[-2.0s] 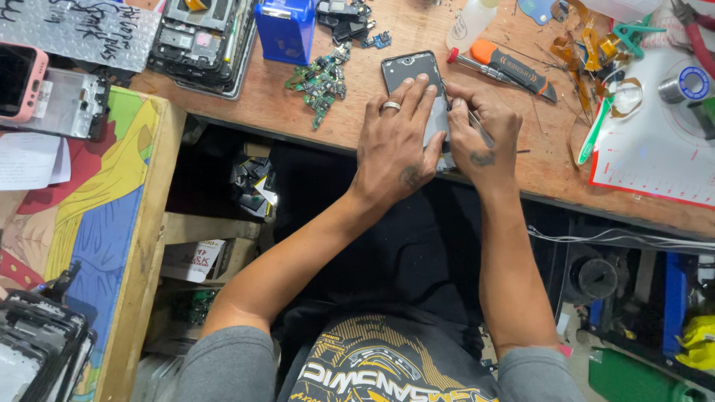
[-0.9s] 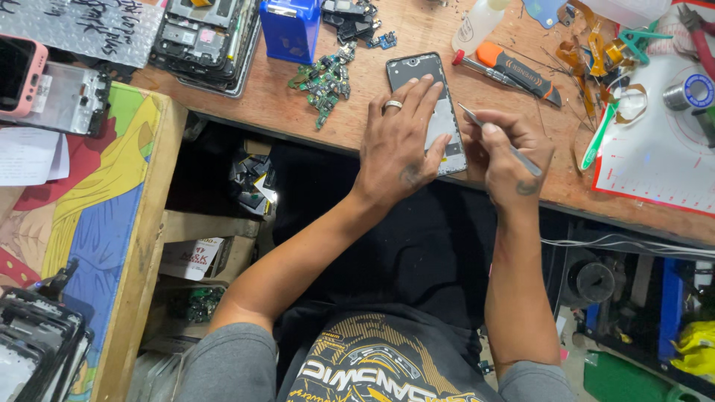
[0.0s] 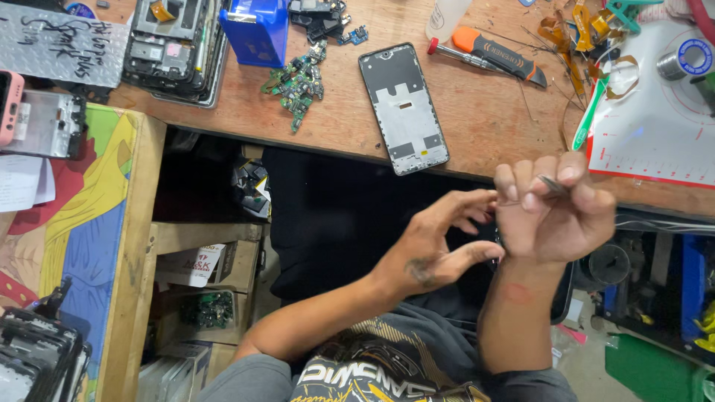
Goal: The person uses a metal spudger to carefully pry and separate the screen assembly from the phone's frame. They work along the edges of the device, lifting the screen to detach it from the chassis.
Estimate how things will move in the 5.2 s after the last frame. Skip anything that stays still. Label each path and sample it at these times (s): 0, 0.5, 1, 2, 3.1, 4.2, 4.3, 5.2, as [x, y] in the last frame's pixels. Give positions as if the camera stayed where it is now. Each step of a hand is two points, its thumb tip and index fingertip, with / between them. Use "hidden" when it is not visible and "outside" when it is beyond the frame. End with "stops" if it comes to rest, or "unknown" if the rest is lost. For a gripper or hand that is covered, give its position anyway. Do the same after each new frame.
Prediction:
metal tweezers (pry tool): [556, 188] [600, 150] outside [470, 197] [457, 192] [463, 181] [465, 183] [450, 168]
left hand: [492, 255]/[488, 203] [495, 237]/[498, 203] [586, 142]/[563, 142] [414, 126]/[413, 93] [402, 133]/[402, 87] stops
right hand: [588, 194]/[568, 190] [605, 163]/[597, 163] outside [460, 178]/[457, 166] [450, 171]/[446, 162] [453, 159]/[448, 151] [454, 158]/[449, 150] [440, 147]/[437, 139]

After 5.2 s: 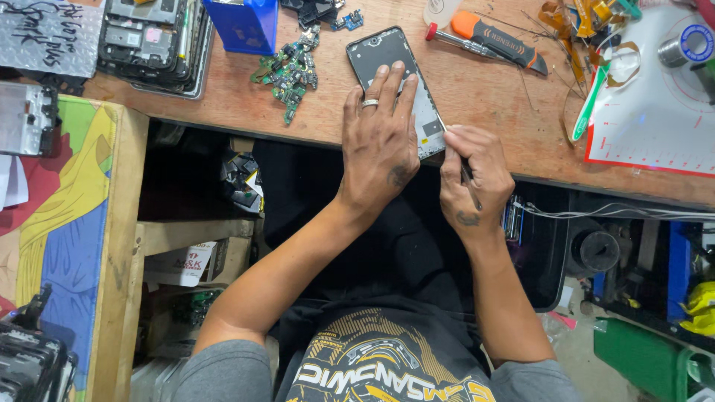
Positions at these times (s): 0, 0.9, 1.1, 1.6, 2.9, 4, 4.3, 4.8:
metal tweezers (pry tool): [461, 165] [453, 170] [443, 152] [446, 155] [438, 150] [440, 150] [441, 166] [441, 162]
right hand: [452, 142]/[449, 135] [442, 147]/[440, 137] [435, 136]/[434, 125] [438, 138]/[436, 126] [434, 142]/[432, 130] [434, 143]/[433, 129] [435, 151]/[436, 140] [434, 153]/[435, 139]

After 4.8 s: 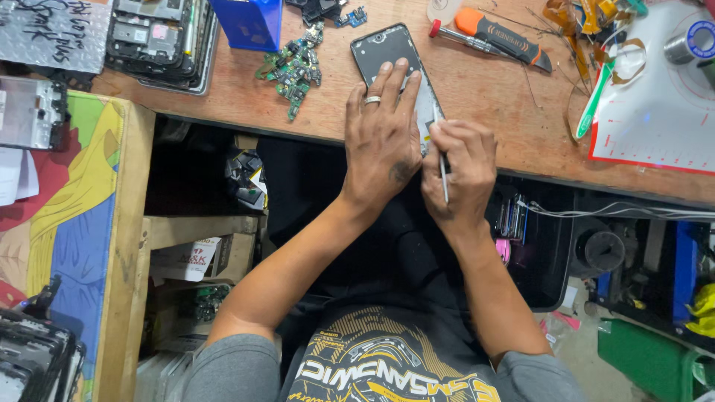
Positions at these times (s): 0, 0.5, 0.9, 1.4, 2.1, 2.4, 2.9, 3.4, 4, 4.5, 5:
metal tweezers (pry tool): [440, 156] [440, 166] [437, 166] [448, 158] [446, 170] [441, 164] [438, 157] [442, 135] [445, 146] [441, 127] [434, 107]
right hand: [434, 147]/[435, 134] [437, 148]/[436, 138] [434, 149]/[434, 138] [438, 148]/[440, 138] [436, 152]/[437, 140] [434, 150]/[435, 140] [431, 143]/[433, 129] [431, 127]/[431, 111] [431, 131]/[432, 117] [431, 119]/[431, 102] [425, 102]/[424, 82]

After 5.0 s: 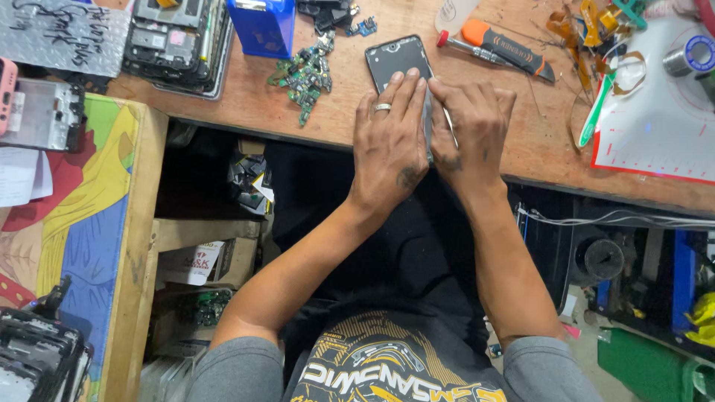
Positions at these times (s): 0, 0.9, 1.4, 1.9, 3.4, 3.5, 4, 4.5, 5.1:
metal tweezers (pry tool): [445, 109] [443, 105] [445, 124] [459, 144] [482, 187] [481, 184] [478, 168] [480, 170] [471, 139]
right hand: [436, 104]/[436, 85] [434, 96]/[431, 74] [436, 112]/[435, 86] [450, 136]/[450, 116] [475, 165]/[471, 151] [473, 164]/[470, 150] [472, 149]/[468, 137] [473, 148]/[468, 136] [461, 123]/[457, 109]

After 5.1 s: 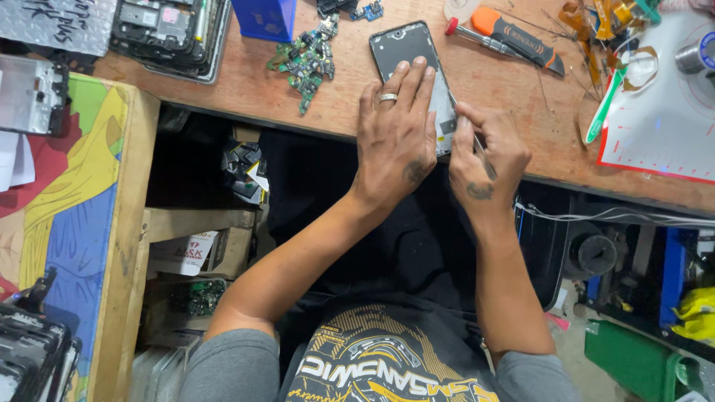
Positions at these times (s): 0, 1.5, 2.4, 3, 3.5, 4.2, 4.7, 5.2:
metal tweezers (pry tool): [473, 135] [465, 89] [463, 57] [469, 52] [457, 75] [444, 78] [452, 62] [461, 60]
right hand: [463, 119]/[460, 104] [454, 71]/[451, 57] [448, 39]/[443, 28] [447, 37]/[440, 26] [442, 57]/[440, 44] [429, 59]/[430, 44] [440, 42]/[438, 30] [443, 47]/[440, 33]

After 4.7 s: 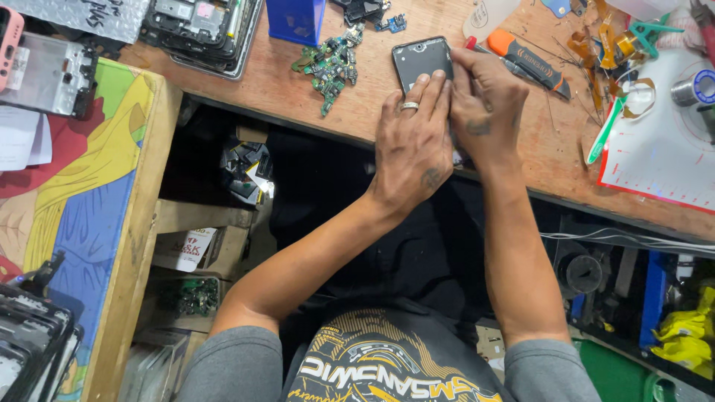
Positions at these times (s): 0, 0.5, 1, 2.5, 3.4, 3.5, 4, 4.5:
black and silver phone frame: [432, 102] [436, 102] [436, 104] [435, 101] [444, 102] [444, 102] [453, 104] [446, 113]
metal tweezers (pry tool): [470, 78] [479, 76] [483, 71] [475, 72] [517, 164] [524, 186] [546, 181] [490, 167]
left hand: [445, 130]/[445, 79] [445, 129]/[445, 80] [443, 129]/[446, 81] [443, 125]/[444, 82] [461, 145]/[468, 129] [463, 168]/[463, 168] [441, 120]/[413, 89] [453, 111]/[423, 72]
right hand: [460, 59]/[459, 48] [463, 64]/[460, 51] [467, 61]/[461, 50] [458, 57]/[455, 47] [498, 152]/[487, 141] [506, 181]/[495, 169] [555, 182]/[539, 156] [452, 173]/[474, 149]

